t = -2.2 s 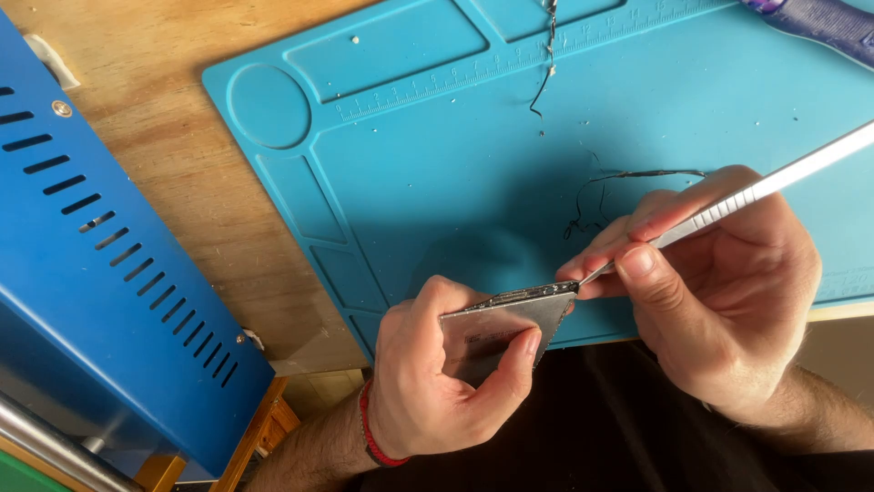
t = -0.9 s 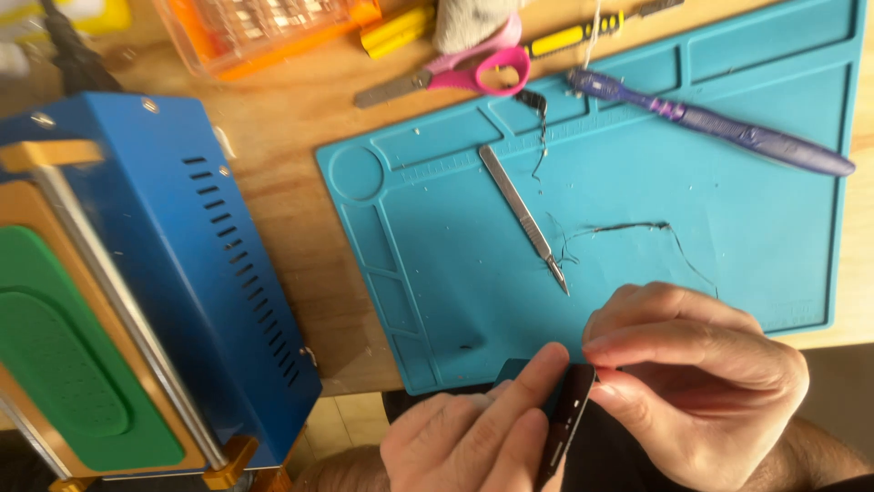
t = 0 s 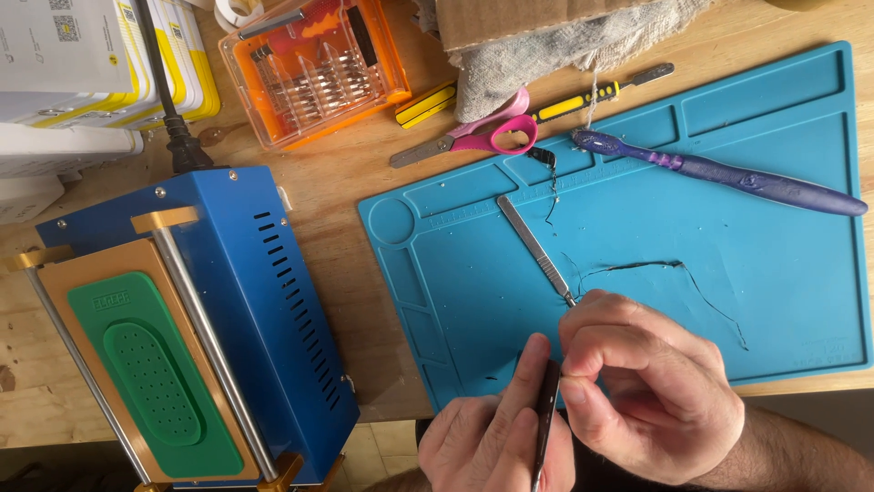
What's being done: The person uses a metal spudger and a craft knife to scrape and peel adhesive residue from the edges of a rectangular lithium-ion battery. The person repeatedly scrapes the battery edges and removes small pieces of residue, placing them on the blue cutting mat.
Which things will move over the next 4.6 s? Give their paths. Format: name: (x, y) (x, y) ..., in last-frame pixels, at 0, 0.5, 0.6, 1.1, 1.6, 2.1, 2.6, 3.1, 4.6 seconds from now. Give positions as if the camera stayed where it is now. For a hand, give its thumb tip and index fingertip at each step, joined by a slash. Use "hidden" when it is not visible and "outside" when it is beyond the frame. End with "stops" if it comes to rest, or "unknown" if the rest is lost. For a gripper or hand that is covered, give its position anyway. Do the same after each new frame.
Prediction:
flat silver rectangular phone part (battery): (546, 417) (489, 403) (483, 392) (532, 397) (533, 356) (537, 314) (539, 307) (548, 304) (456, 376)
metal craft knife (scalpel): (537, 251) (537, 251) (537, 251) (537, 251) (537, 251) (537, 251) (537, 251) (537, 251) (563, 213)
left hand: (546, 397)/(528, 409) (504, 374)/(475, 394) (508, 378)/(466, 387) (555, 410)/(509, 395) (553, 371)/(514, 355) (548, 328)/(524, 309) (544, 323)/(525, 300) (549, 329)/(531, 303) (462, 391)/(453, 368)
right hand: (570, 380)/(578, 368) outside (604, 467)/(594, 477) (626, 359)/(608, 344) (601, 314)/(595, 308) (597, 256)/(597, 273) (607, 258)/(600, 273) (629, 248)/(617, 265) (560, 243)/(554, 236)

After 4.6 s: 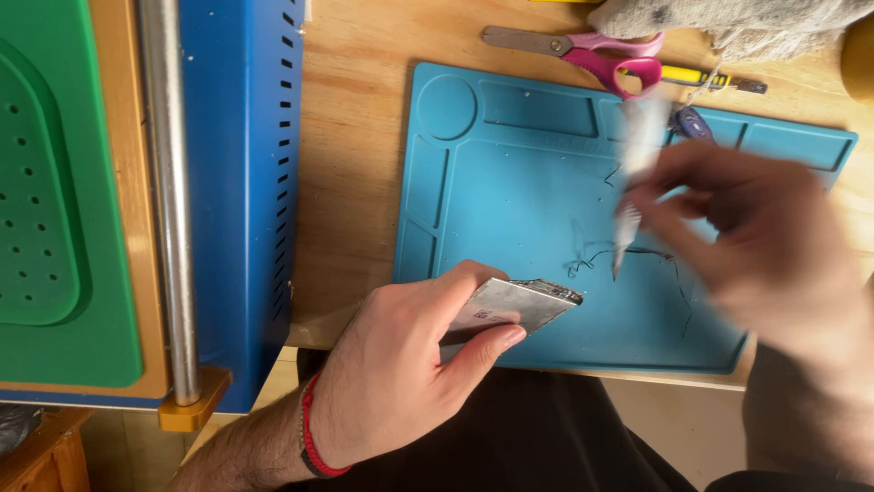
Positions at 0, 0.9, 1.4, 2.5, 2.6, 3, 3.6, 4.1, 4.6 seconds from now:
flat silver rectangular phone part (battery): (505, 310) (576, 306) stops
metal craft knife (scalpel): (636, 178) (746, 170) (717, 202) (711, 223) (710, 223) (709, 223) (710, 230) (707, 233) (708, 237)
left hand: (516, 328)/(496, 301) (573, 332)/(526, 309) (569, 322)/(523, 306) (570, 317)/(534, 304) stops
right hand: (640, 205)/(628, 197) (726, 206)/(723, 181) (641, 252)/(643, 244) (635, 260)/(628, 256) (636, 260)/(630, 255) (632, 257)/(630, 262) (636, 260)/(635, 257) (633, 262)/(629, 261) (638, 260)/(633, 272)

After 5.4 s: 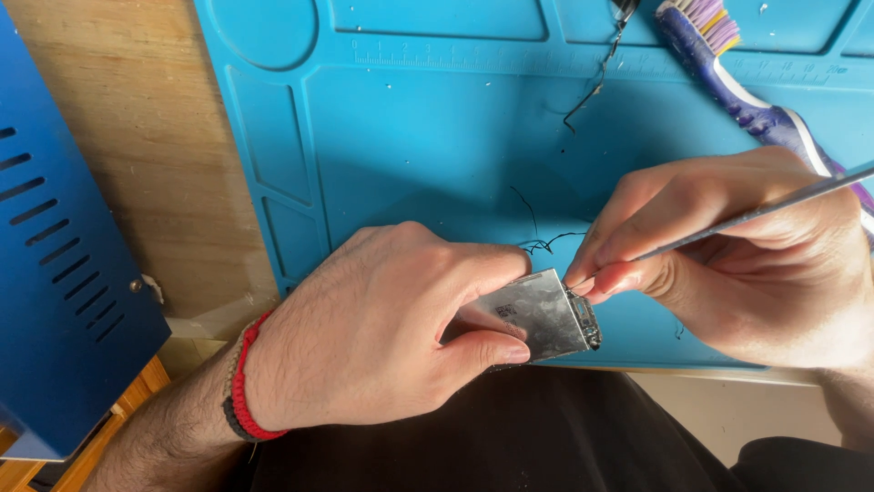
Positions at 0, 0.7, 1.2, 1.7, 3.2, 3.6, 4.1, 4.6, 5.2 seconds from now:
flat silver rectangular phone part (battery): (529, 316) (525, 316) (522, 316) (520, 315) (520, 317) (524, 315) (523, 326) (518, 314) (514, 305)
metal craft knife (scalpel): (740, 219) (733, 227) (719, 234) (714, 229) (707, 233) (705, 232) (699, 191) (547, 119) (483, 148)
left hand: (523, 343)/(447, 322) (523, 343)/(444, 323) (521, 342)/(447, 322) (521, 341)/(440, 320) (520, 340)/(437, 317) (523, 343)/(441, 316) (509, 340)/(440, 322) (508, 328)/(443, 317) (503, 324)/(450, 313)
right hand: (615, 264)/(609, 288) (613, 264)/(606, 285) (610, 268)/(600, 286) (607, 267)/(601, 285) (601, 275)/(597, 281) (612, 272)/(605, 283) (601, 285)/(596, 292) (571, 232)/(591, 198) (568, 270)/(572, 267)

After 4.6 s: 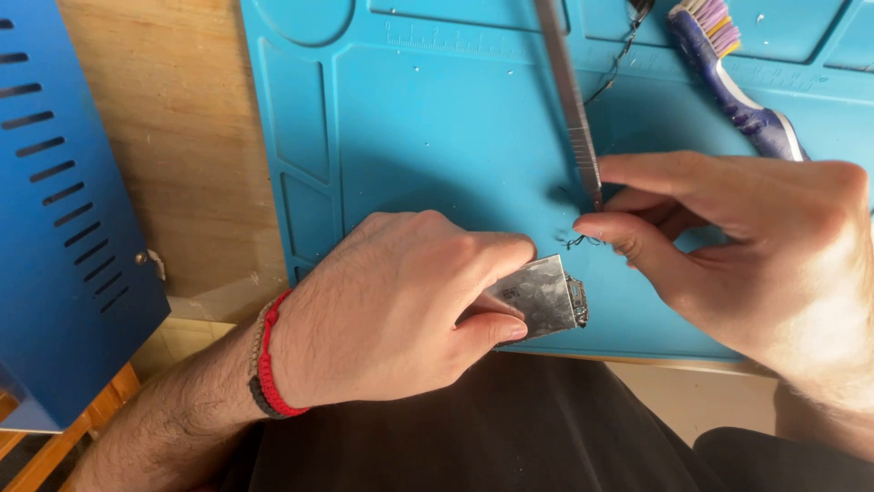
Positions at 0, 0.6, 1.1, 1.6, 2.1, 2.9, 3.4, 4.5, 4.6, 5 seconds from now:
flat silver rectangular phone part (battery): (524, 299) (521, 290) (511, 285) (510, 281) (513, 278) (517, 279) (517, 287) (523, 328) (523, 328) (491, 276)
metal craft knife (scalpel): (572, 107) (512, 131) (512, 131) (512, 131) (512, 131) (512, 131) (512, 131) (529, 138) (523, 158) (817, 104)
left hand: (513, 314)/(454, 300) (509, 310)/(459, 297) (502, 311)/(438, 292) (508, 308)/(444, 291) (505, 309)/(449, 291) (509, 307)/(443, 289) (496, 306)/(455, 298) (516, 346)/(453, 367) (514, 347)/(450, 368) (529, 325)/(453, 257)
right hand: (578, 221)/(599, 189) (576, 256)/(579, 254) (614, 249)/(608, 237) (588, 236)/(571, 248) (638, 234)/(585, 268) (600, 228)/(571, 246) (586, 235)/(575, 245) (580, 185)/(587, 186) (584, 186)/(587, 193) (698, 159)/(690, 134)

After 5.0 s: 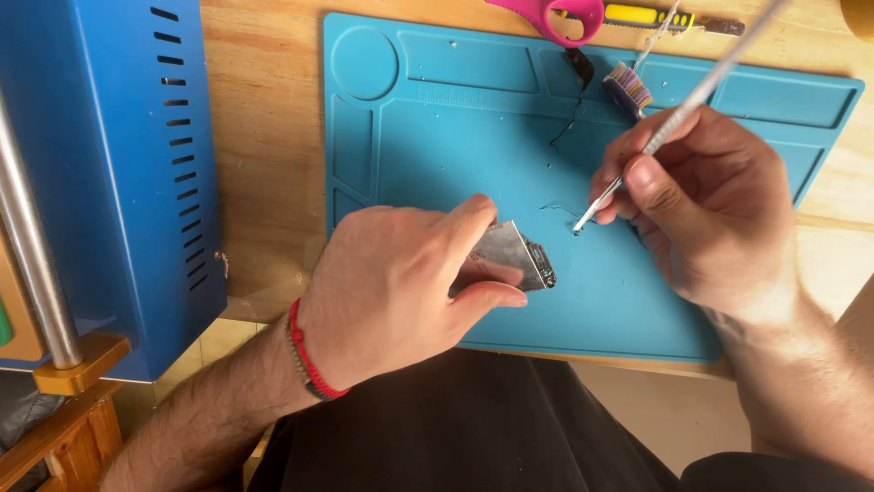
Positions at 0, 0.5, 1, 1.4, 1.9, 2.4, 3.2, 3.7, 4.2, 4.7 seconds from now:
flat silver rectangular phone part (battery): (494, 262) (446, 247) (433, 246) (438, 260) stops
metal craft knife (scalpel): (672, 123) (759, 192) (654, 155) (634, 148) (634, 165) (629, 163) (622, 158) (621, 167) (618, 169) (608, 162)
left hand: (525, 303)/(466, 246) (473, 267)/(496, 184) (475, 257)/(501, 183) (496, 277)/(507, 204) (491, 256)/(502, 201) (489, 262)/(501, 204) (484, 270)/(506, 211) (486, 267)/(505, 208) stops
right hand: (629, 169)/(624, 156) (736, 189)/(725, 172) (585, 206)/(596, 191) (590, 203)/(607, 185) (575, 216)/(602, 201) (565, 206)/(588, 212) (558, 221)/(582, 212) (552, 230)/(589, 219) (558, 212)/(585, 210) (549, 221)/(581, 216)

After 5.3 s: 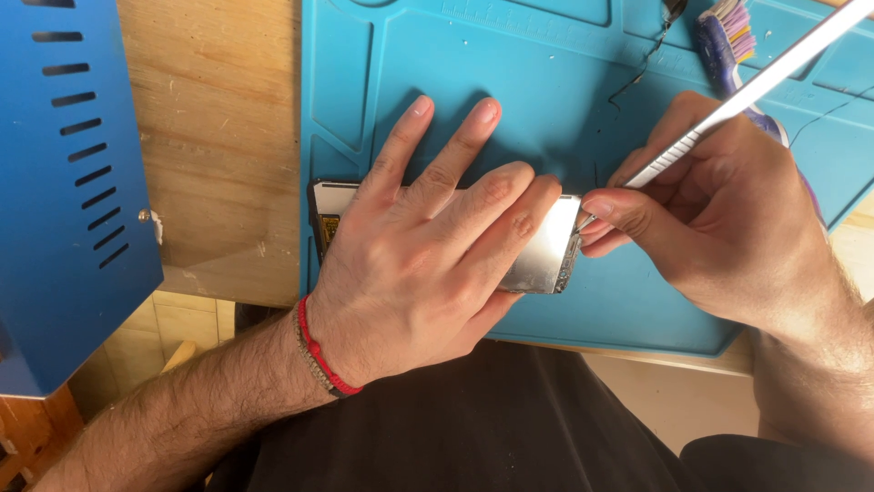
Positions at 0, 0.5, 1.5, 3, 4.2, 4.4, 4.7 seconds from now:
metal craft knife (scalpel): (703, 127) (697, 127) (690, 133) (703, 137) (712, 131) (745, 133) (644, 79)
left hand: (506, 245)/(543, 189) (502, 250)/(545, 190) (501, 245)/(546, 189) (510, 253)/(557, 192) (521, 266)/(553, 188) (527, 265)/(558, 179) (509, 172)/(574, 163)
right hand: (588, 199)/(614, 210) (585, 203)/(626, 206) (579, 212)/(622, 219) (606, 208)/(623, 224) (632, 211)/(638, 223) (630, 201)/(666, 175) (665, 166)/(673, 150)

